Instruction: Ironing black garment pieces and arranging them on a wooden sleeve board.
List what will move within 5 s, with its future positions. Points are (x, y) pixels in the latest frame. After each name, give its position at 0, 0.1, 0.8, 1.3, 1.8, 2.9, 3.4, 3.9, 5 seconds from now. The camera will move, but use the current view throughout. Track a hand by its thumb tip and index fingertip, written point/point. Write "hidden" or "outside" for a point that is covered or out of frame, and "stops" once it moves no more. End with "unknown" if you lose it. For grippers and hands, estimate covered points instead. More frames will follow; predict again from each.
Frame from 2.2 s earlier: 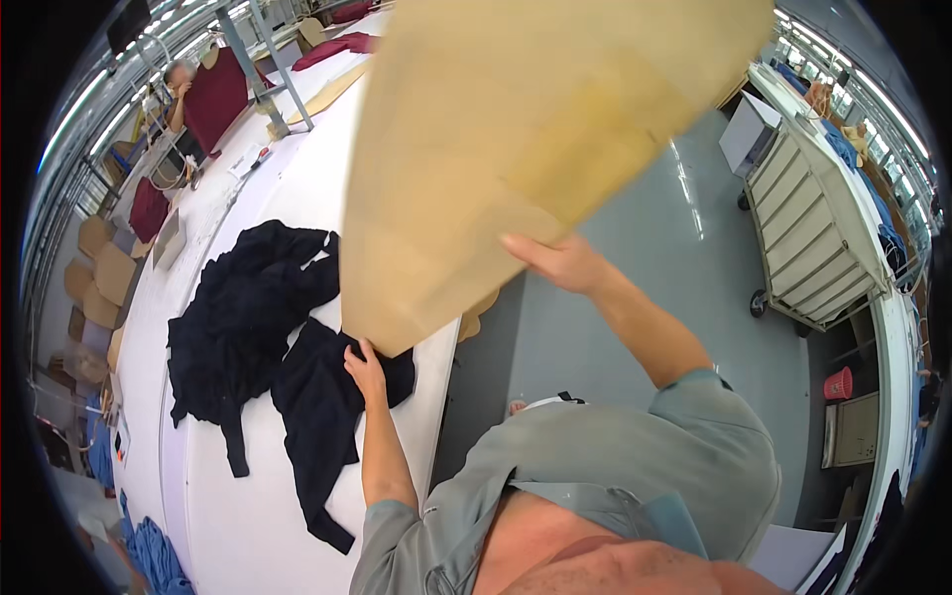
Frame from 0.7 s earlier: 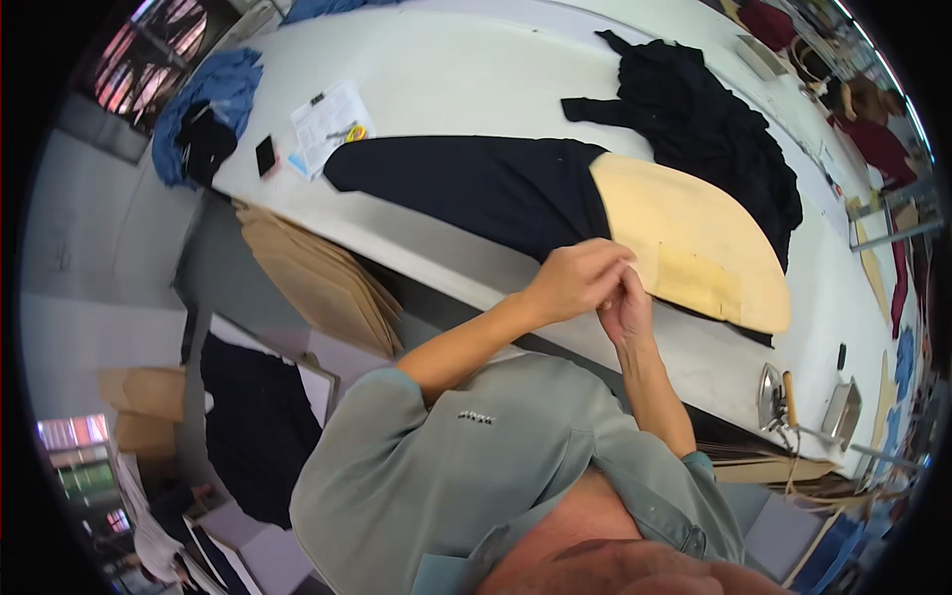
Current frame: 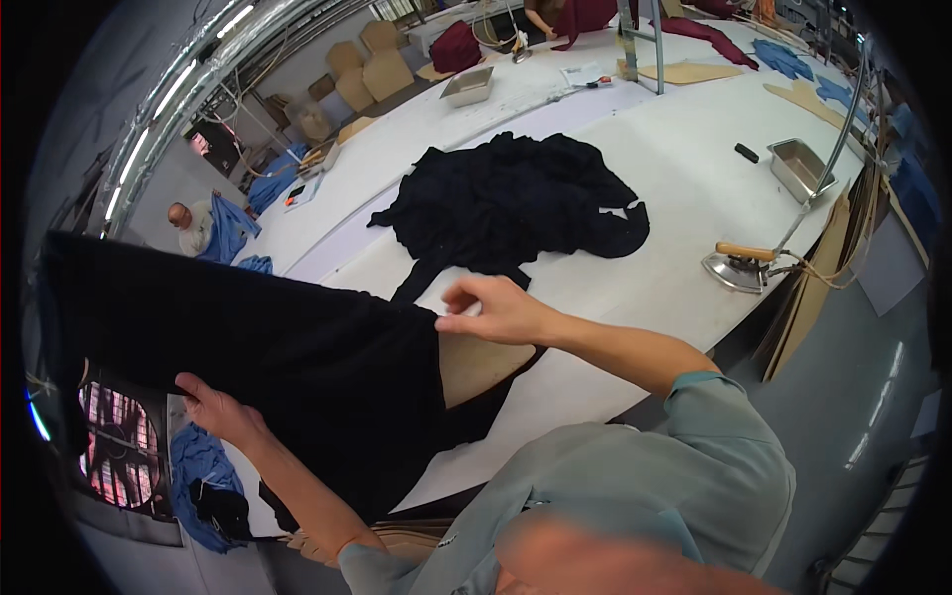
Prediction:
long wooden sleeve board: (297, 357) (301, 303) (327, 194) (354, 260) (377, 280) (371, 285) (375, 260) (458, 332) (569, 373)
black long-sleeved top: (283, 364) (291, 312) (360, 232) (373, 281) (363, 286) (381, 296) (387, 282) (403, 342) (520, 401)
left hand: (179, 378)/(192, 360) (171, 333)/(184, 316) (216, 186)/(233, 191) (377, 350)/(377, 338) (339, 351)/(345, 328) (385, 358)/(392, 340) (327, 329)/(322, 309) (397, 467)/(399, 464) (483, 490)/(475, 463)
right hand: (444, 329)/(446, 303) (374, 282)/(362, 208) (284, 74)/(296, 48) (535, 331)/(546, 323) (442, 376)/(425, 355) (577, 344)/(581, 333) (513, 435)/(514, 425) (434, 437)/(429, 438) (745, 261)/(759, 250)

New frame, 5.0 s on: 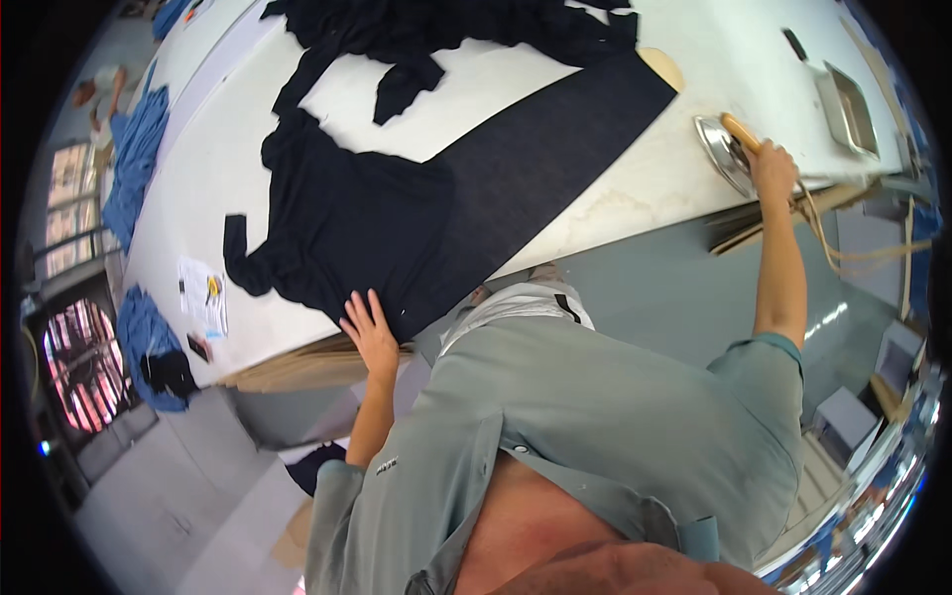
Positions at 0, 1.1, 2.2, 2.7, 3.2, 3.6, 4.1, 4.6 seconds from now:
long wooden sleeve board: (498, 186) (498, 186) (498, 186) (498, 186) (454, 204) (466, 209) stops
black long-sleeved top: (431, 208) (431, 208) (431, 208) (431, 208) (416, 228) (425, 235) stops
steam iron with wooden handle: (732, 153) (435, 331) (671, 76) (587, 247) (549, 228) (360, 280) (565, 145) (396, 292)
left hand: (379, 323)/(369, 294) (370, 297)/(361, 272) (345, 272)/(332, 279) (348, 268)/(336, 244) (316, 302)/(306, 294) (364, 306)/(337, 298) (363, 328)/(338, 311) (351, 326)/(330, 310)
right hand: (745, 149)/(766, 150) (457, 329)/(466, 317) (658, 85)/(675, 85) (594, 247)/(617, 237) (576, 204)/(605, 206) (384, 261)/(396, 242) (582, 133)/(618, 134) (423, 295)/(430, 282)

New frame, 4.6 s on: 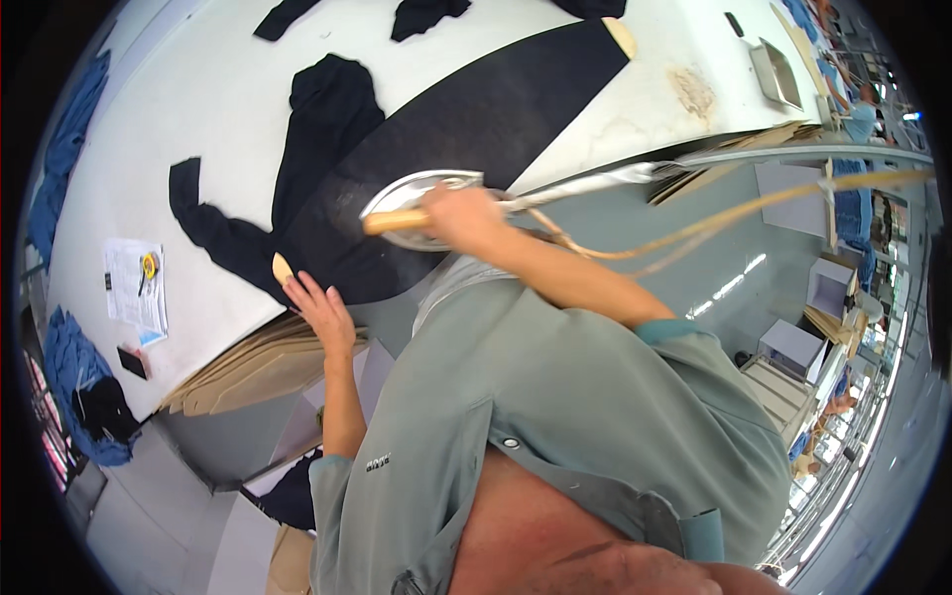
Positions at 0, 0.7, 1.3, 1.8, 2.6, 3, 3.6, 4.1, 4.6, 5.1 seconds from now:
long wooden sleeve board: (454, 146) (454, 146) (401, 92) (444, 169) (406, 245) (386, 111) (481, 148) (500, 177) (523, 191) (474, 130)
black long-sleeved top: (409, 164) (409, 164) (368, 125) (386, 196) (374, 235) (364, 133) (442, 176) (464, 178) (468, 169) (383, 181)
steam iron with wooden handle: (422, 211) (607, 48) (666, 82) (707, 103) stops
left hand: (329, 292)/(302, 274) (278, 312)/(267, 325) (134, 272)/(144, 256) (336, 323)/(343, 318) (273, 374)/(290, 380) (382, 287)/(401, 285) (322, 239)/(297, 243) (401, 239)/(394, 250) (376, 250)/(388, 251) (360, 429)/(364, 409)
right hand: (433, 228)/(440, 212) (605, 46)/(625, 56) (672, 75)/(693, 82) (548, 110)/(572, 88) (528, 145)/(545, 121) (449, 259)/(450, 249) (613, 247)/(609, 242) (605, 227)/(607, 218) (628, 229)/(629, 236) (594, 133)/(608, 144)

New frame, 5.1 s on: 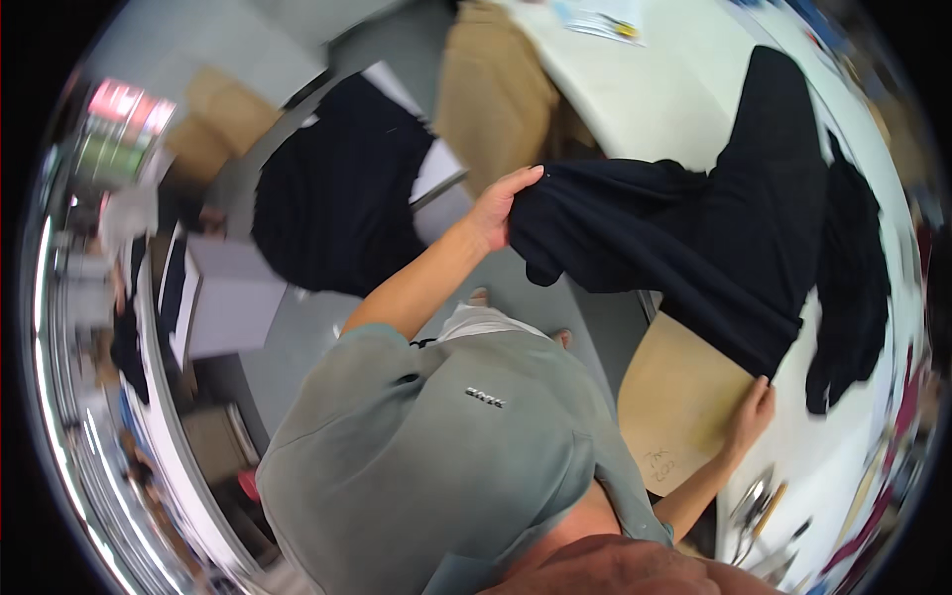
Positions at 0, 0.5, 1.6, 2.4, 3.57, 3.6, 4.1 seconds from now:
long wooden sleeve board: (729, 305) (448, 119) (660, 294) (719, 260) stops
black long-sleeved top: (714, 231) (269, 186) (374, 148) stops
black long-sleeved top: hidden hidden hidden (839, 301) (681, 130) (681, 123) (713, 191)
left hand: (534, 177)/(551, 186) (146, 260)/(146, 240) (427, 251)/(424, 252) (641, 215)/(636, 221) (582, 57)/(589, 75) (584, 49)/(586, 68) (671, 104)/(671, 98)
right hand: (762, 381)/(751, 399) (475, 65)/(484, 72) (748, 357)/(734, 387) (826, 281)/(828, 282) (767, 199)/(771, 182) (769, 191)/(770, 174) (743, 288)/(723, 310)

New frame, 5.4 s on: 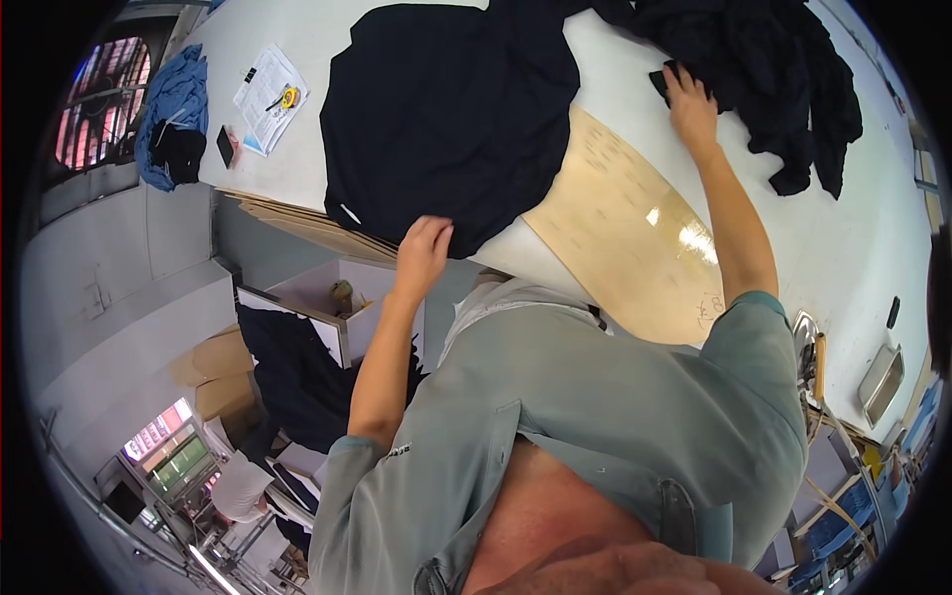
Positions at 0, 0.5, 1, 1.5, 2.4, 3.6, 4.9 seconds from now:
long wooden sleeve board: (602, 208) (612, 268) (620, 305) (613, 233) outside (765, 14) (526, 79)
black long-sleeved top: (446, 119) (442, 115) (457, 100) (490, 82) outside (747, 11) (530, 100)
left hand: (450, 233)/(450, 226) (509, 142)/(512, 123) (524, 115)/(525, 106) (618, 184)/(613, 177) unknown
right hand: (665, 94)/(668, 68) (681, 305)/(714, 301) (631, 447)/(624, 463) (675, 324)/(670, 345) unknown

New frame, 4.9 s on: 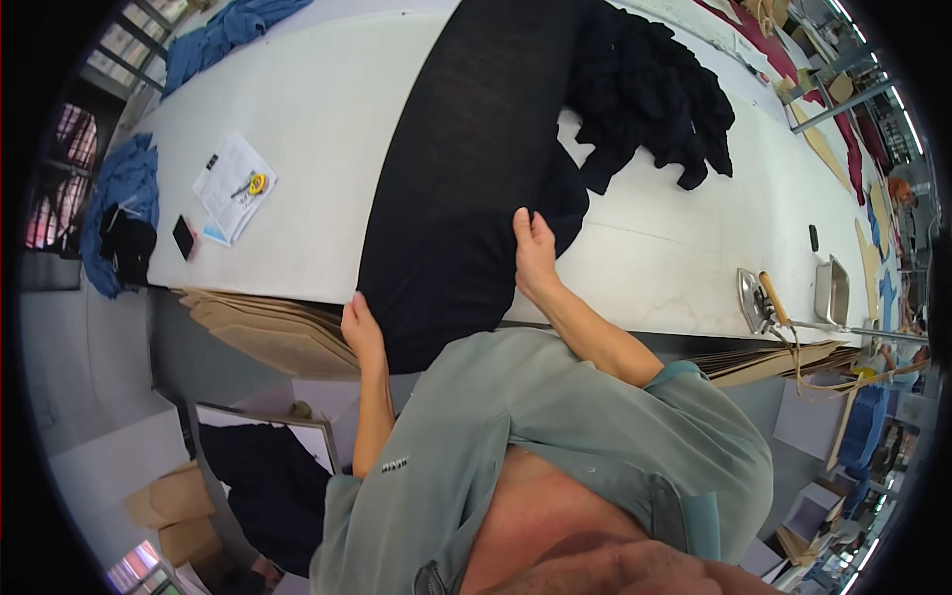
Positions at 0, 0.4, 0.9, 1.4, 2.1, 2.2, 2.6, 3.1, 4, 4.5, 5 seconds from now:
long wooden sleeve board: (469, 164) (422, 124) (548, 257) (525, 273) (525, 273) (525, 273) (525, 273) (525, 273) (525, 273) (544, 278) (505, 296)
black long-sleeved top: (469, 186) (390, 152) (522, 258) (501, 277) (501, 277) (501, 277) (501, 277) (501, 277) (501, 277) (521, 278) (486, 294)
steam iron with wooden handle: (760, 300) (760, 300) (760, 300) (748, 308) (571, 221) (520, 220) (588, 282) (560, 298) (728, 252) (768, 311) (591, 274)
left hand: (356, 298)/(364, 308) (170, 242)/(177, 248) (431, 204)/(417, 216) (421, 215)/(408, 224) (435, 218)/(429, 211) (428, 223)/(424, 214) (420, 233)/(411, 218) (414, 274)/(407, 259) (351, 241)/(353, 254) (294, 218)/(318, 232) (402, 266)/(366, 275)
right hand: (520, 215)/(508, 216) (437, 225)/(423, 225) (733, 267)/(728, 267) (759, 309)/(769, 321) (575, 221)/(590, 215) (526, 219)/(539, 210) (599, 288)/(620, 287) (563, 309)/(584, 305) (728, 252)/(735, 266) (770, 308)/(772, 331) (596, 270)/(618, 278)

